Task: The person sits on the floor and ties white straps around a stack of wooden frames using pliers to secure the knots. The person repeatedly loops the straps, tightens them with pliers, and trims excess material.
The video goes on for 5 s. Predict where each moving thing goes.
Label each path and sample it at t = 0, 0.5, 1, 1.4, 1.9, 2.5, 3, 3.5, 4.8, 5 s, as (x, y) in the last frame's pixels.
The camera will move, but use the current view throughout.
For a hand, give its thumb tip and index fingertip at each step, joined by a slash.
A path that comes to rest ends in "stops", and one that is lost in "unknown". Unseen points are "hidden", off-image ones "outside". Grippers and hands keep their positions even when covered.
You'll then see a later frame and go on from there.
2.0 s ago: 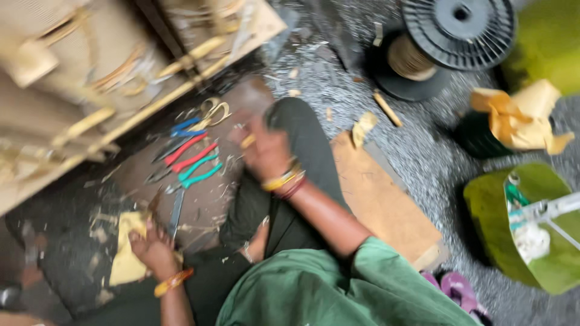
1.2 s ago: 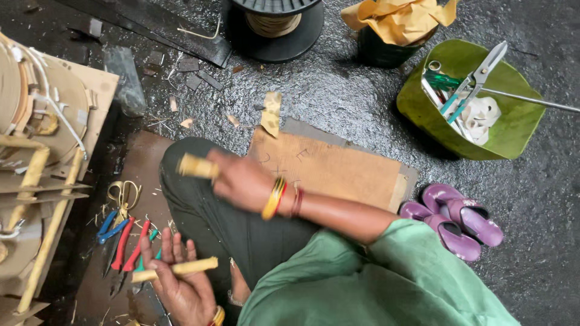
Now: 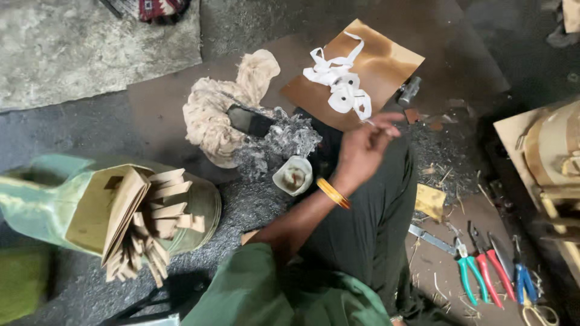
white cotton strap with roll: (321, 72) (142, 120) (23, 68) (320, 97) (368, 155) (291, 126) (324, 136) (303, 137) (379, 83) (380, 114)
left hand: (390, 133)/(398, 125) (168, 121)/(163, 119) (31, 72)/(9, 84) (312, 116)/(306, 72) (261, 146)/(267, 150) (246, 84)/(263, 70) (328, 121)/(317, 117) outside outside outside

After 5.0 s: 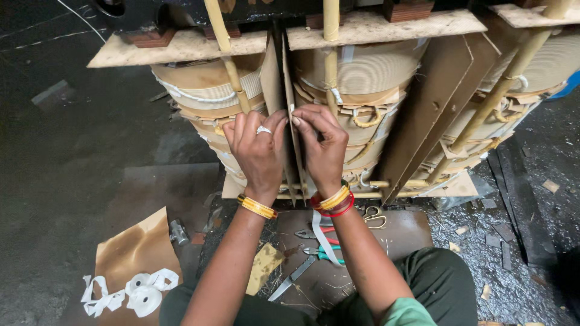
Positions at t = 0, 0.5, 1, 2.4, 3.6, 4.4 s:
white cotton strap with roll: (318, 226) (315, 229) (304, 229) (272, 138) (282, 145) (268, 139)
left hand: (287, 120)/(282, 111) (283, 141)/(278, 137) (269, 119)/(267, 115) (266, 155)/(261, 149) (279, 147)/(281, 148) (256, 140)/(250, 140)
right hand: (297, 121)/(297, 113) (294, 139)/(289, 128) (286, 120)/(283, 107) (294, 140)/(294, 130) (298, 150)/(287, 144) (339, 122)/(341, 140)

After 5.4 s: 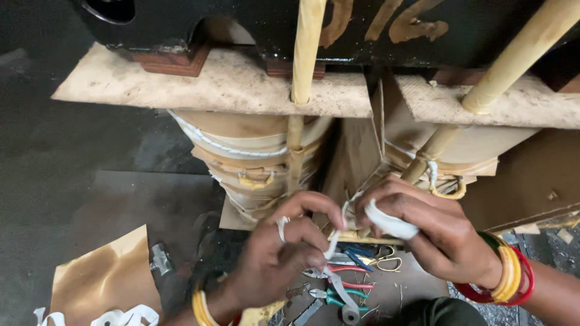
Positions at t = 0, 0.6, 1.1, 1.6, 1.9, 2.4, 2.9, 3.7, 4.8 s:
white cotton strap with roll: (349, 226) (358, 251) (335, 266) (362, 269) (351, 269) (356, 214) (354, 265) (342, 254) (325, 204)
green-handled pliers: (335, 297) (335, 297) (335, 297) (335, 297) (335, 297) (335, 297) (335, 297) (335, 297) (343, 311)
left hand: (333, 258)/(319, 256) (336, 226)/(323, 211) (341, 214)/(363, 201) (339, 218)/(344, 211) (337, 219)/(338, 214) (327, 228)/(336, 217) (347, 268)/(351, 261) (372, 274)/(354, 254) (325, 296)/(325, 289)
right hand: (388, 222)/(377, 214) (369, 242)/(358, 232) (356, 235)/(359, 231) (366, 245)/(357, 231) (366, 249)/(348, 235) (374, 238)/(358, 239) (385, 276)/(377, 268) (363, 296)/(347, 293) (357, 311)/(350, 290)

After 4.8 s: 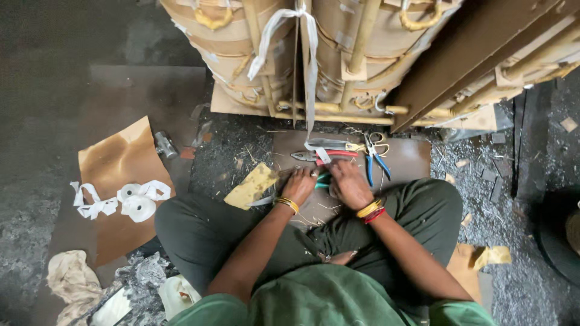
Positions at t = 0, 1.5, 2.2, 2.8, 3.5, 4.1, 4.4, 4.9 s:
white cotton strap with roll: (311, 86) (308, 135) (288, 141) (287, 139) (301, 153) (314, 154) (314, 170) (308, 120)
green-handled pliers: (322, 180) (352, 103) (304, 63) (310, 102) (308, 198) stops
left hand: (311, 178)/(311, 174) (282, 33)/(276, 13) (266, 26)/(274, 52) (246, 60)/(251, 82) (288, 140)/(294, 133) (300, 132)/(297, 135) (321, 108)/(318, 108) (275, 125)/(272, 128)
right hand: (335, 184)/(330, 166) (349, 122)/(342, 113) (292, 84)/(289, 63) (299, 114)/(296, 122) (297, 164)/(301, 131) (319, 133)/(315, 132) (325, 103)/(317, 104) (291, 124)/(288, 126)

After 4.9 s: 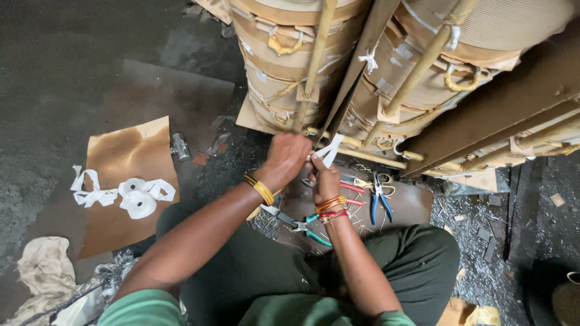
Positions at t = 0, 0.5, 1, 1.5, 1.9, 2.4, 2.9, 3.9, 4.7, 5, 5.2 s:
white cotton strap with roll: (327, 153) (327, 148) (327, 148) (325, 147) (334, 145) (324, 157) (321, 157) (323, 142) (323, 140) (321, 146) (324, 145)
left hand: (303, 152)/(299, 154) (318, 136)/(312, 134) (313, 130)/(309, 133) (313, 131)/(307, 135) (321, 136)/(319, 145) (319, 150)/(320, 145) (317, 148)/(318, 139) (322, 146)/(315, 148) stops
right hand: (314, 154)/(311, 155) (316, 141)/(311, 135) (307, 138)/(298, 132) (311, 144)/(313, 157) (342, 155)/(344, 144) (322, 162)/(323, 145) (324, 171)/(324, 151) (325, 163)/(323, 157) (330, 148)/(326, 144) (327, 154)/(324, 154) (327, 148)/(321, 154)

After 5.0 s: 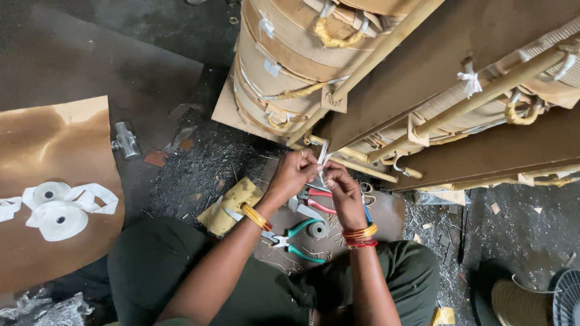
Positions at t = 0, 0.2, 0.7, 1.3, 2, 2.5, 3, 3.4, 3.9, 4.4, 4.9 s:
white cotton strap with roll: (322, 168) (326, 166) (325, 162) (305, 193) (324, 186) (324, 175) (314, 186) (322, 166) (323, 157) (315, 153) (323, 153)
left hand: (321, 167)/(317, 169) (322, 168)/(318, 168) (313, 158)/(316, 164) (316, 155)/(315, 164) (314, 156)/(314, 152) (315, 164)/(314, 163) (315, 158)/(323, 152) (304, 152)/(309, 141) (322, 140)/(321, 151) (324, 150)/(318, 152) (341, 155)/(319, 148)
right hand: (331, 179)/(326, 178) (328, 170)/(319, 175) (344, 174)/(338, 180) (347, 177)/(339, 169) (330, 168)/(324, 162) (327, 167)/(321, 163) (334, 169)/(326, 162) (354, 181)/(345, 168) (331, 178)/(319, 169) (314, 235)/(306, 225) (300, 259)/(296, 239)

